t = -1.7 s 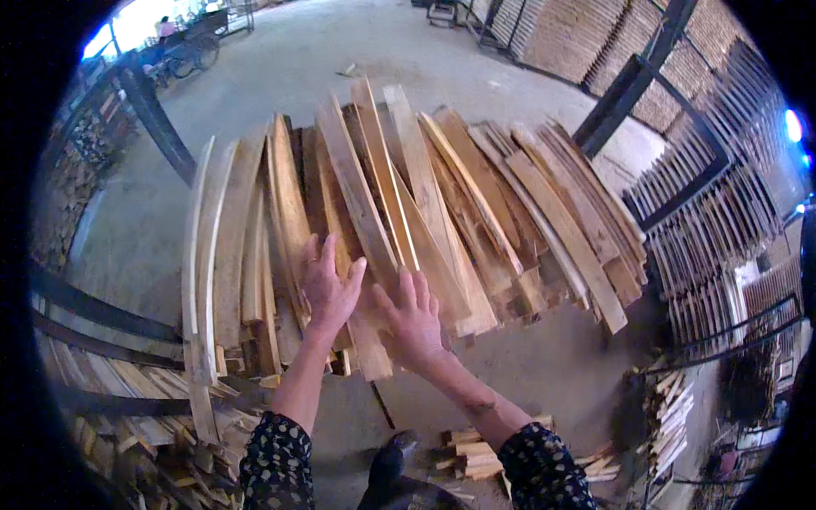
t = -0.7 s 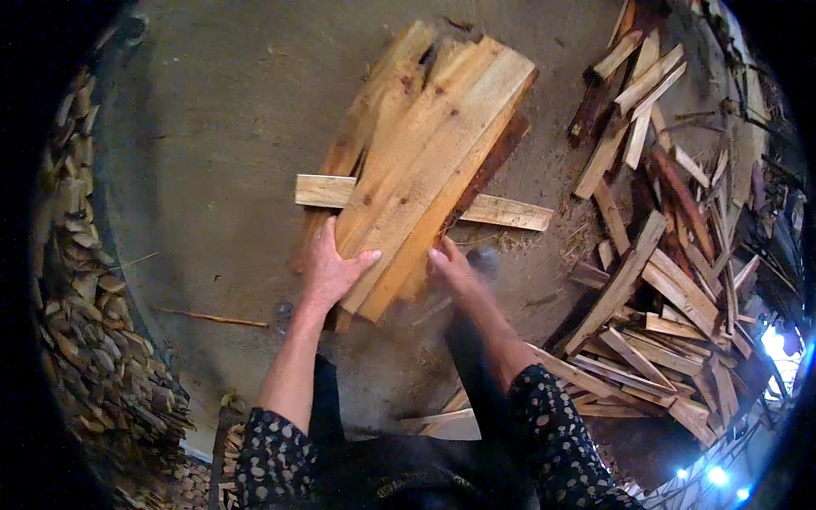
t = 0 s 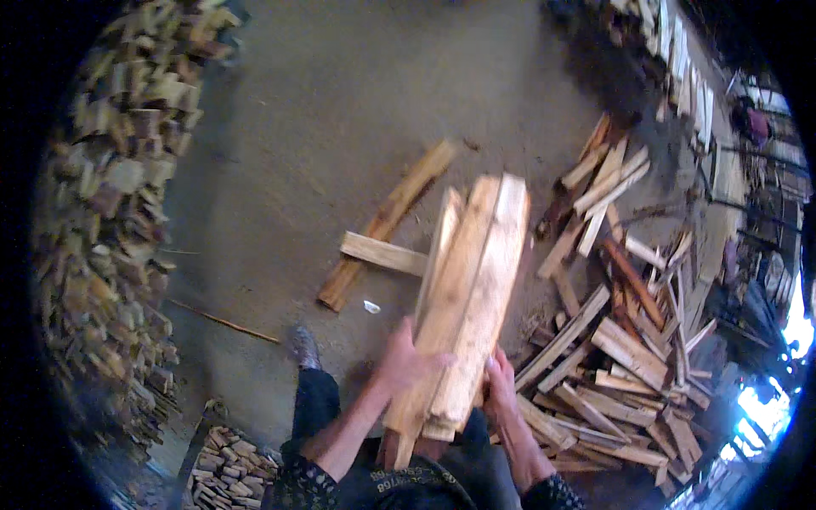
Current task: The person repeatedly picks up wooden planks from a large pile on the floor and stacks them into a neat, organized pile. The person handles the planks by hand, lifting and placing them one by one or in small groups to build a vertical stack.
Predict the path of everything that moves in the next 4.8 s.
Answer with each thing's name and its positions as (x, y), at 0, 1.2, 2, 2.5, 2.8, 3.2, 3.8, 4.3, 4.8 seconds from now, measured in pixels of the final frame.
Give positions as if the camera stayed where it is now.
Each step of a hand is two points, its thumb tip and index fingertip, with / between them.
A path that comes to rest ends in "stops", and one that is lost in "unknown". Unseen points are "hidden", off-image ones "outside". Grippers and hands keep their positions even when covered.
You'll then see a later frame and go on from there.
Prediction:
tan plank with dark knot: hidden hidden hidden hidden hidden (525, 452) (525, 452) (525, 452) (474, 419)

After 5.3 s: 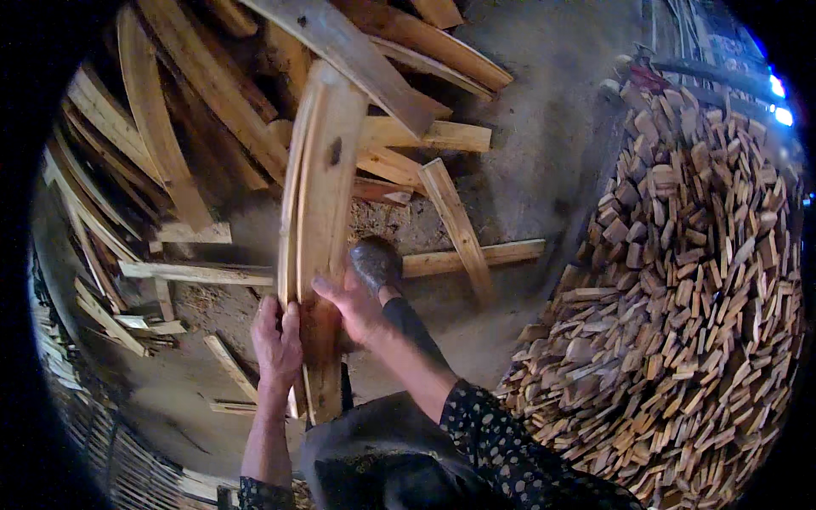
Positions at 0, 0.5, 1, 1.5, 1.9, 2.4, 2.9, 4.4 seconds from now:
thick tan plank: (291, 229) (489, 210) (460, 223) (456, 253) hidden hidden hidden hidden
tan plank with dark knot: (325, 236) (509, 227) (469, 224) (464, 259) hidden hidden hidden hidden
short pale plank: (456, 229) (456, 229) (437, 219) (467, 265) (479, 245) (479, 245) hidden hidden
greyish plank: (338, 48) (338, 48) (338, 48) (317, 45) (438, 184) (470, 237) stops
wide knotted plank: hidden hidden hidden (281, 153) (281, 153) (247, 160) (352, 221) (434, 264)
yellowish plank: (389, 133) (389, 133) (389, 133) (389, 133) (389, 133) (389, 133) (437, 208) (485, 313)
left hand: (293, 302)/(290, 307) (398, 237)/(393, 228) (453, 238)/(433, 233) (342, 69)/(328, 75) (409, 243)/(397, 230) (295, 197)/(291, 196) (409, 269)/(406, 263) (348, 179)/(346, 181)
right hand: (322, 278)/(328, 247) (502, 244)/(511, 224) (463, 259)/(470, 239) (471, 256)/(482, 238) (453, 271)/(474, 229) (457, 184)/(469, 153) (498, 252)/(506, 245) (496, 308)/(494, 302)

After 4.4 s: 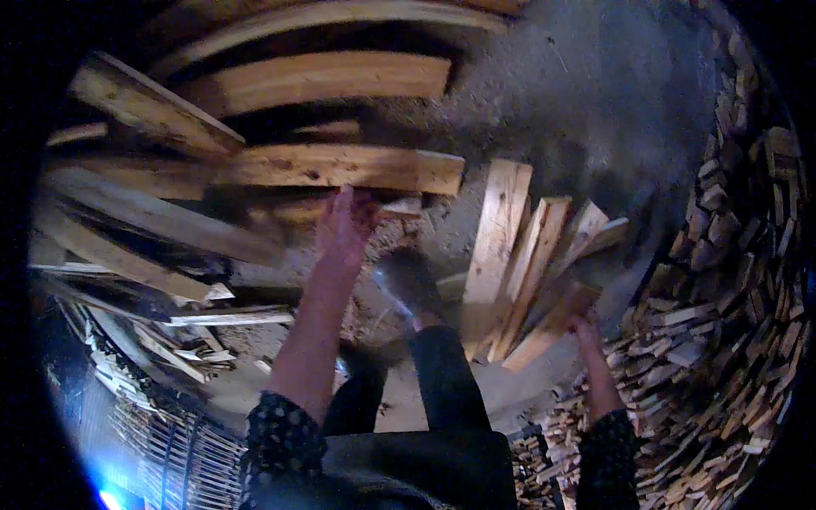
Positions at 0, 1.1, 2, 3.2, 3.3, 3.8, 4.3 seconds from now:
golden speckled plank: (344, 167) (454, 268) stops
brown knotted plank: (159, 108) (159, 108) (233, 293) (514, 328) (514, 328) (514, 328) hidden
orange-brown plank: (319, 79) (319, 79) (332, 276) (554, 359) (554, 359) hidden hidden
pale rough-edged plank: (325, 17) (325, 17) (325, 17) (427, 133) (441, 133) (513, 270) (507, 243)
long orange-tan plank: outside outside outside outside outside outside (389, 79)
left hand: (348, 187)/(350, 187) (244, 247)/(241, 241) (352, 323)/(357, 296) (349, 226)/(336, 206) (342, 244)/(329, 226) (362, 70)/(355, 23) (349, 100)/(351, 89)
right hand: (570, 310)/(568, 300) (436, 170)/(448, 125) (493, 402)/(516, 382) (479, 245)/(488, 202) (472, 209)/(477, 145) (529, 332)/(536, 309) (537, 348)/(551, 325)

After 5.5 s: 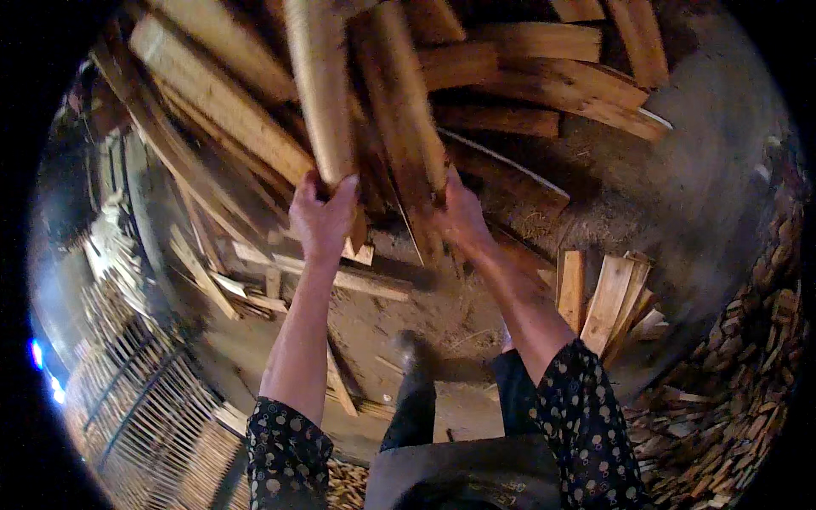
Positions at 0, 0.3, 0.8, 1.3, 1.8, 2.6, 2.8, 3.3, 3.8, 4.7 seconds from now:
light cream plank: (321, 83) (468, 121) (321, 270) (288, 381) (317, 414) (331, 386) (336, 375) (345, 376) (347, 375) (372, 368)
pale yellow plank: (411, 96) (412, 115) (312, 342) (231, 393) (283, 426) (300, 412) (308, 399) (306, 391) stops
thin dark bark-edged plank: (393, 134) (438, 200) (420, 379) (289, 353) (273, 361) (242, 350) (248, 346) (193, 305) hidden hidden
long grey-beige plank: (334, 274) (334, 274) (334, 274) (334, 274) (334, 274) (334, 274) (334, 274) (334, 274) (334, 274) (296, 342)
left hand: (351, 179)/(331, 174) (421, 196)/(391, 175) (346, 375)/(366, 336) (310, 414)/(312, 392) (328, 420)/(330, 419) (338, 395)/(332, 388) (343, 387)/(335, 377) (353, 379)/(345, 374) (354, 379)/(351, 374) (364, 376)/(369, 358)
right hand: (423, 204)/(441, 167) (428, 214)/(429, 195) (395, 383)/(401, 344) (304, 391)/(312, 379) (270, 364)/(278, 355) (244, 354)/(248, 345) (250, 350)/(256, 341) (184, 305)/(186, 301) (249, 290)/(251, 273) (304, 350)/(301, 343)

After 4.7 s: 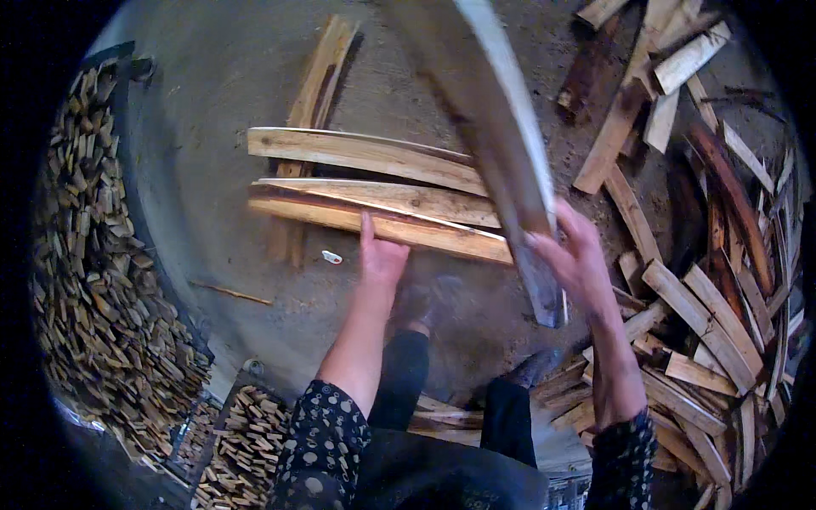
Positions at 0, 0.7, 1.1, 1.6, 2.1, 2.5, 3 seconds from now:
light cream plank: (380, 227) (397, 216) stops
long grey-beige plank: (504, 147) (416, 165) (343, 161) (351, 160) stops
long beige plank: hidden hidden (710, 328) (710, 328) (686, 359) (676, 492) (508, 205)
short light plank: (637, 325) (637, 325) (637, 325) (637, 325) (619, 323) (559, 435) (436, 213)
left hand: (362, 212)/(385, 202) (361, 215)/(398, 220) (325, 222)/(326, 211) (529, 275)/(510, 240) (562, 331)/(550, 299) (455, 500)/(451, 455) (353, 259)/(340, 222)
right hand: (530, 239)/(531, 212) (428, 199)/(424, 191) (505, 346)/(506, 326) (623, 368)/(624, 357) (590, 337)/(589, 324) (456, 502)/(451, 477) (654, 325)/(679, 311)

